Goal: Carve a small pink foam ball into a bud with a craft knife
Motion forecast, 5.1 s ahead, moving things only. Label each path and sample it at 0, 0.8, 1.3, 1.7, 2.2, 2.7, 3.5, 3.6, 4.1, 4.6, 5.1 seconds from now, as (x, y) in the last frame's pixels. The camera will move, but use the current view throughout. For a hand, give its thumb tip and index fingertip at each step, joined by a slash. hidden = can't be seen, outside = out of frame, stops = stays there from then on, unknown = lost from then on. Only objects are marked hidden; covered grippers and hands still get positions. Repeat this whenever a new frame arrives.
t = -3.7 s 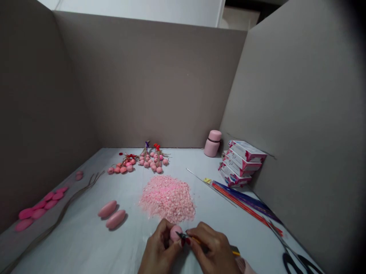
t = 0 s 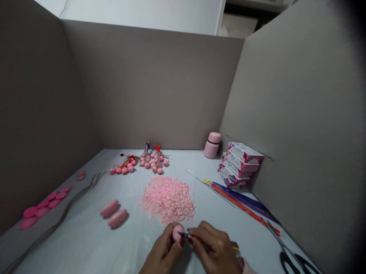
yellow-handled craft knife: (208, 241) (208, 242) (212, 234) (209, 240) (208, 241) (209, 240) (208, 241) (208, 241) (209, 242) (215, 232) (209, 242)
left hand: (185, 238)/(185, 240) (186, 240)/(186, 240) (182, 235)/(183, 233) (181, 236)/(183, 230) (182, 232)/(185, 225) (177, 228)/(178, 222) (178, 227)/(177, 224) (178, 228)/(176, 222) (179, 232)/(179, 225) (180, 233)/(181, 228) (179, 231)/(179, 225)
right hand: (193, 238)/(187, 237) (193, 240)/(187, 239) (199, 226)/(194, 228) (195, 234)/(189, 234) (193, 236)/(188, 237) (194, 233)/(189, 234) (193, 235)/(188, 236) (193, 236)/(188, 237) (193, 239)/(186, 237) (197, 221)/(193, 225) (192, 236)/(186, 236)

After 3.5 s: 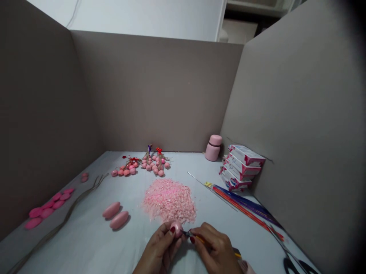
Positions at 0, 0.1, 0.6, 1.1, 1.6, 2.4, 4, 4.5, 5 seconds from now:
small pink foam ball: (177, 229) (179, 230) (180, 231) (181, 237) (178, 232) (178, 231) hidden hidden (173, 226)
yellow-handled craft knife: (210, 244) (210, 244) (211, 245) (216, 235) (211, 245) (210, 244) hidden (209, 198) (201, 235)
right hand: (195, 238)/(190, 239) (194, 239)/(189, 239) (194, 242)/(188, 240) (198, 224)/(194, 228) (193, 239)/(187, 239) (192, 236)/(187, 238) (202, 187)/(202, 193) (201, 193)/(198, 200) (193, 229)/(191, 236)

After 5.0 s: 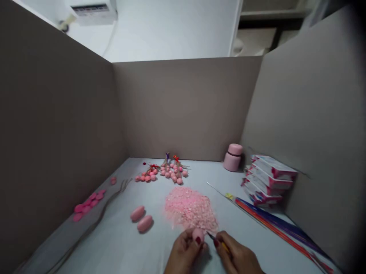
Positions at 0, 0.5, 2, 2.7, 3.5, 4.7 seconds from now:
small pink foam ball: (198, 236) (202, 237) (203, 240) (204, 242) stops
yellow-handled craft knife: (228, 250) (235, 260) stops
left hand: (200, 238)/(201, 234) (204, 239)/(204, 234) (208, 244)/(207, 241) (211, 246)/(210, 243) stops
right hand: (219, 242)/(217, 250) (215, 248)/(213, 255) (214, 249)/(213, 257) stops

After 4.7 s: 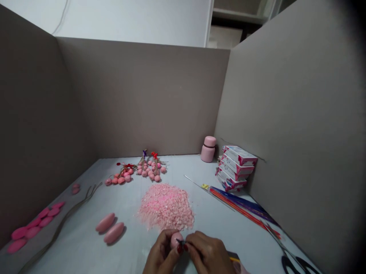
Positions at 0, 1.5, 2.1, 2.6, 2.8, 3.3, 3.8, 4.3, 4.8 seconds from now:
left hand: (180, 244)/(180, 241) (179, 240)/(178, 233) (181, 246)/(181, 235) (179, 240)/(180, 237) (179, 242)/(181, 238) (174, 237)/(177, 232) (175, 237)/(178, 237) (176, 241)/(179, 240) (174, 238)/(175, 230)
right hand: (188, 245)/(186, 253) (188, 242)/(185, 249) (192, 234)/(189, 244) (188, 244)/(186, 253) (189, 240)/(187, 250) (189, 241)/(185, 248) (189, 242)/(186, 249) (190, 234)/(188, 244) (189, 237)/(186, 246)

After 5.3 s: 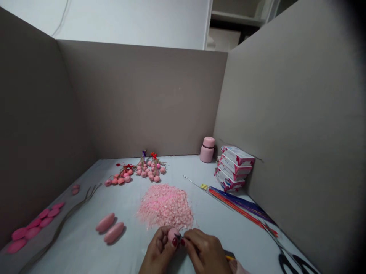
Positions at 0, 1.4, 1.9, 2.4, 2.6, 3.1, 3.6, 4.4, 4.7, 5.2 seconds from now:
small pink foam ball: (173, 236) (174, 235) (175, 237) (179, 242) (177, 237) (175, 236) (175, 237) (174, 237) (175, 240) (173, 237)
left hand: (176, 237)/(177, 235) (174, 235)/(177, 233) (175, 240)/(177, 234) (178, 242)/(180, 236) (176, 239)/(180, 231) (175, 237)/(177, 236) (178, 242)/(179, 236) (177, 242)/(177, 238) (178, 244)/(177, 238) (177, 241)/(176, 235)
right hand: (186, 239)/(183, 247) (185, 239)/(183, 248) (188, 235)/(186, 245) (189, 233)/(187, 244) (190, 231)/(188, 241) (185, 242)/(183, 250) (191, 231)/(188, 240) (187, 238)/(185, 246) (192, 231)/(188, 240) (185, 243)/(183, 251)

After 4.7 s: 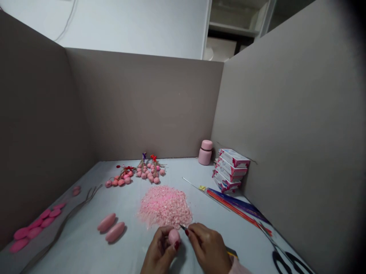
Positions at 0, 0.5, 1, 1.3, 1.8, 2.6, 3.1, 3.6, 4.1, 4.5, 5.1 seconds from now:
small pink foam ball: (174, 237) (173, 234) (174, 237) (174, 235) (173, 232) (175, 238) (174, 232) (173, 231) (178, 246) (179, 245) (176, 234)
yellow-handled craft knife: (206, 241) (202, 247) (203, 244) (201, 246) (203, 244) (207, 240) (201, 245) (201, 243) (207, 239) stops
left hand: (177, 241)/(176, 235) (176, 238)/(175, 233) (177, 241)/(176, 234) (177, 241)/(177, 232) (173, 233)/(176, 227) (177, 237)/(178, 234) (174, 233)/(176, 230) (174, 232)/(175, 231) (179, 247)/(182, 243) (181, 246)/(184, 242) (176, 236)/(176, 229)
right hand: (190, 229)/(186, 238) (183, 241)/(181, 248) (187, 233)/(185, 242) (185, 238)/(182, 246) (187, 235)/(184, 244) (190, 229)/(188, 242) (184, 238)/(182, 246) (184, 234)/(181, 243) (191, 227)/(189, 229) (190, 225)/(187, 233) (189, 229)/(187, 239)

